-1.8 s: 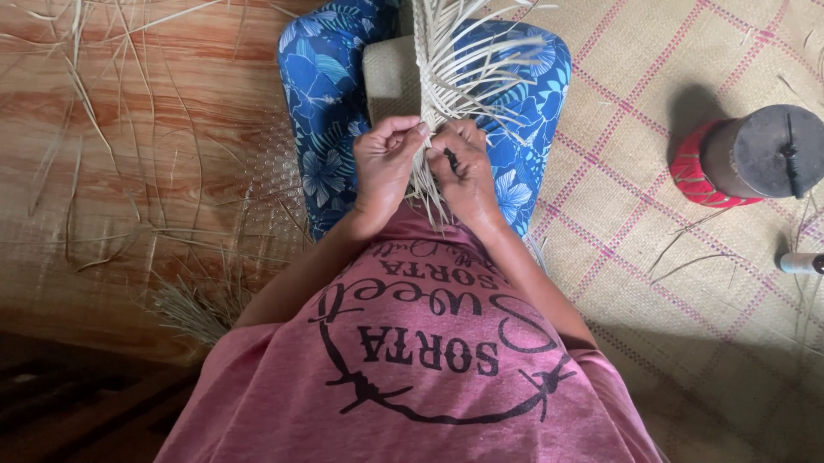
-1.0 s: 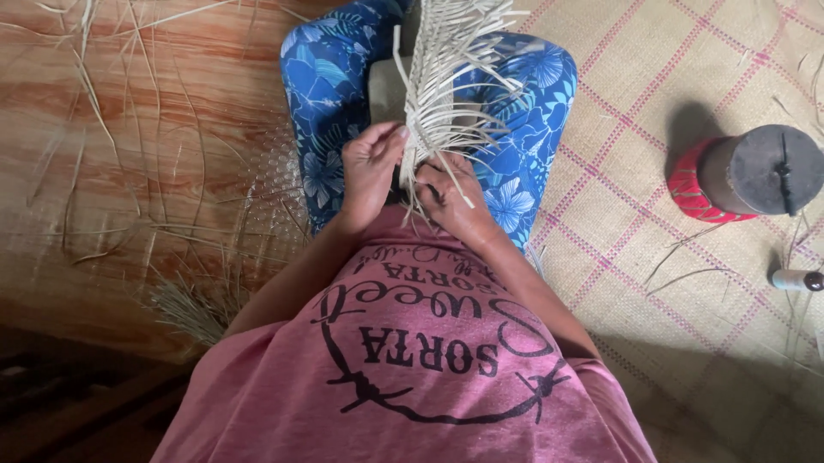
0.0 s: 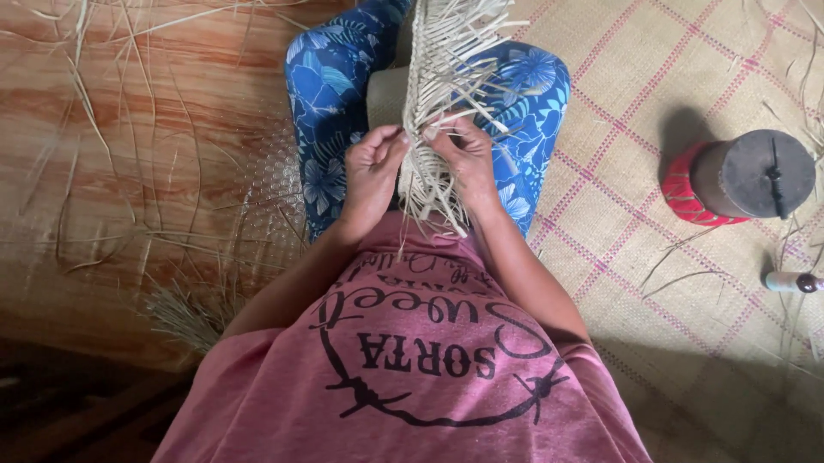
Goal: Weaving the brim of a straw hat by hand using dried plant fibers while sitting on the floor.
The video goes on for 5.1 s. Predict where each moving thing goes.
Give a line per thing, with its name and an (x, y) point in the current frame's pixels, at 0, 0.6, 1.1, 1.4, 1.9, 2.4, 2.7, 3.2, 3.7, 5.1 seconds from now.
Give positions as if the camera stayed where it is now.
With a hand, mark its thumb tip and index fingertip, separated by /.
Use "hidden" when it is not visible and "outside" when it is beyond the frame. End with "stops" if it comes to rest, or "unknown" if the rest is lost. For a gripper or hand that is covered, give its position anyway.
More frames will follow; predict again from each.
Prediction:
partly woven straw hat: (422, 98) (432, 96) (433, 94) stops
left hand: (408, 140)/(411, 137) (423, 147)/(421, 141) (435, 154)/(425, 135) (425, 157)/(426, 143) (430, 143)/(425, 138) (420, 138)/(420, 140) (427, 132)/(427, 129) (434, 136)/(430, 129) (436, 136)/(430, 127) (428, 143)/(427, 133)
right hand: (423, 134)/(429, 133) (436, 136)/(438, 132) (546, 172)/(531, 168) (441, 170)/(435, 165) (429, 167)/(431, 172) (427, 181)/(432, 191) (437, 167)/(437, 175) (444, 123)/(446, 130) (441, 126)/(445, 119) (547, 174)/(544, 171)

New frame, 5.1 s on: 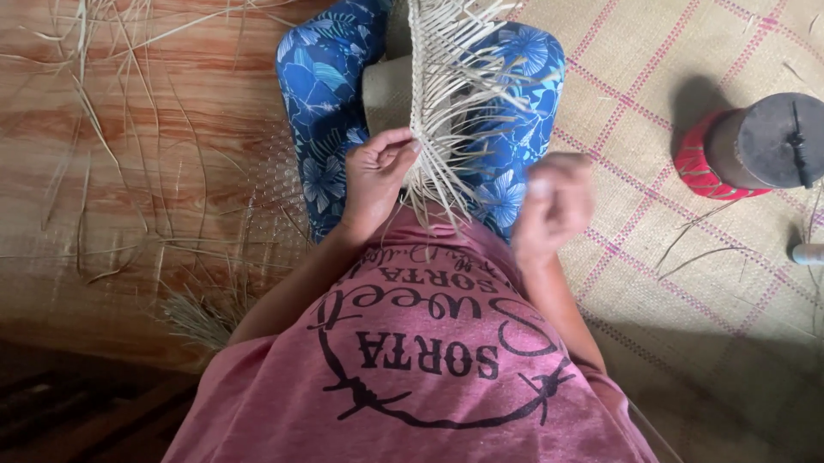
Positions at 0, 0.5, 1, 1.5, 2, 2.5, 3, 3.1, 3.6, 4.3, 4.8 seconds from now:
left hand: (417, 142)/(415, 131) (418, 139)/(415, 131) (391, 129)/(396, 127) (407, 128)/(405, 124) (400, 125)/(405, 131) (397, 135)/(397, 130) (427, 147)/(419, 133) (426, 145)/(420, 127) (422, 135)/(418, 127) (423, 127)/(419, 121) (420, 126)/(418, 119)
right hand: (535, 166)/(533, 163) (424, 167)/(424, 168) (417, 175)/(420, 183) (410, 156)/(415, 163) (403, 175)/(415, 189) (417, 176)/(415, 183) (426, 127)/(435, 122) (430, 127)/(436, 123) (432, 124)/(434, 119) (438, 112)/(440, 104) (438, 104)/(440, 96)

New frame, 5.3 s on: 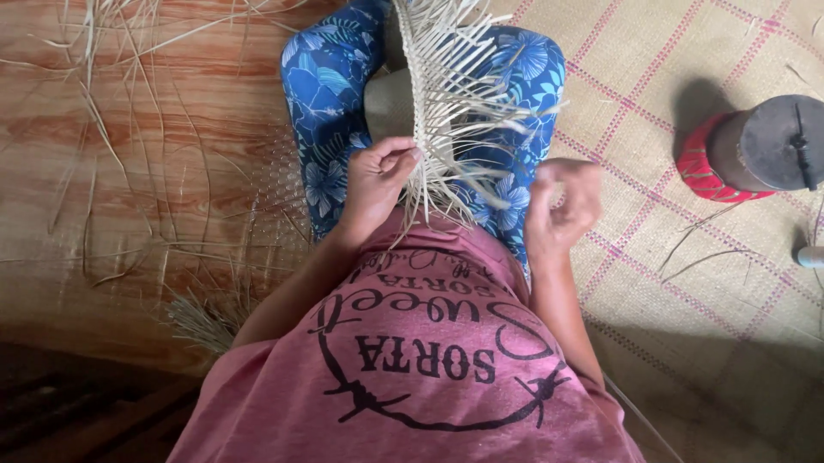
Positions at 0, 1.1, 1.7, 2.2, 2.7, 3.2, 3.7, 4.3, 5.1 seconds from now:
left hand: (423, 152)/(422, 143) (401, 135)/(414, 145) (412, 139)/(407, 135) (400, 129)/(408, 129) (386, 119)/(406, 127) (410, 136)/(409, 129) (399, 127)/(404, 129) (396, 116)/(407, 142) (406, 120)/(409, 130)
right hand: (542, 160)/(542, 160) (421, 175)/(424, 182) (416, 188)/(415, 194) (481, 163)/(467, 158) (480, 174)/(482, 164) (417, 160)/(426, 161) (426, 174)/(425, 182) (418, 145)/(427, 153) (420, 154)/(418, 171)

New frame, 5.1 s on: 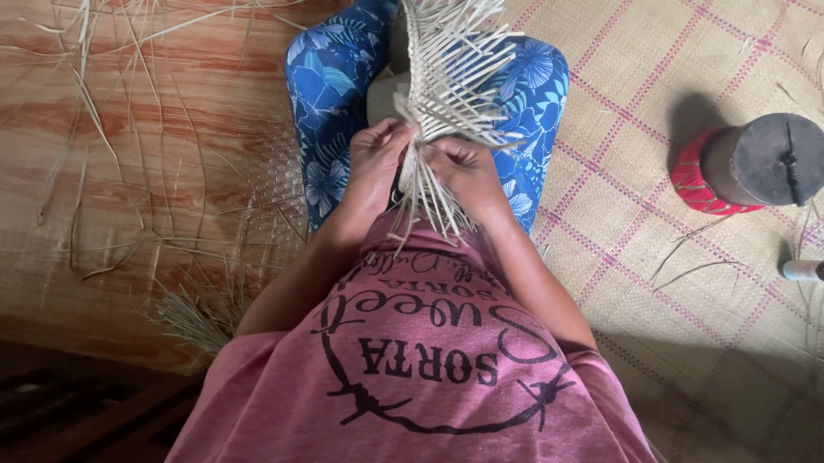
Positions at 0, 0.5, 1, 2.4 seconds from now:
left hand: (415, 118)/(417, 128) (425, 125)/(422, 128) (401, 110)/(414, 128) (428, 159)/(424, 151)
right hand: (428, 152)/(425, 169) (415, 154)/(419, 164) (414, 170)/(425, 168) (457, 142)/(457, 125)

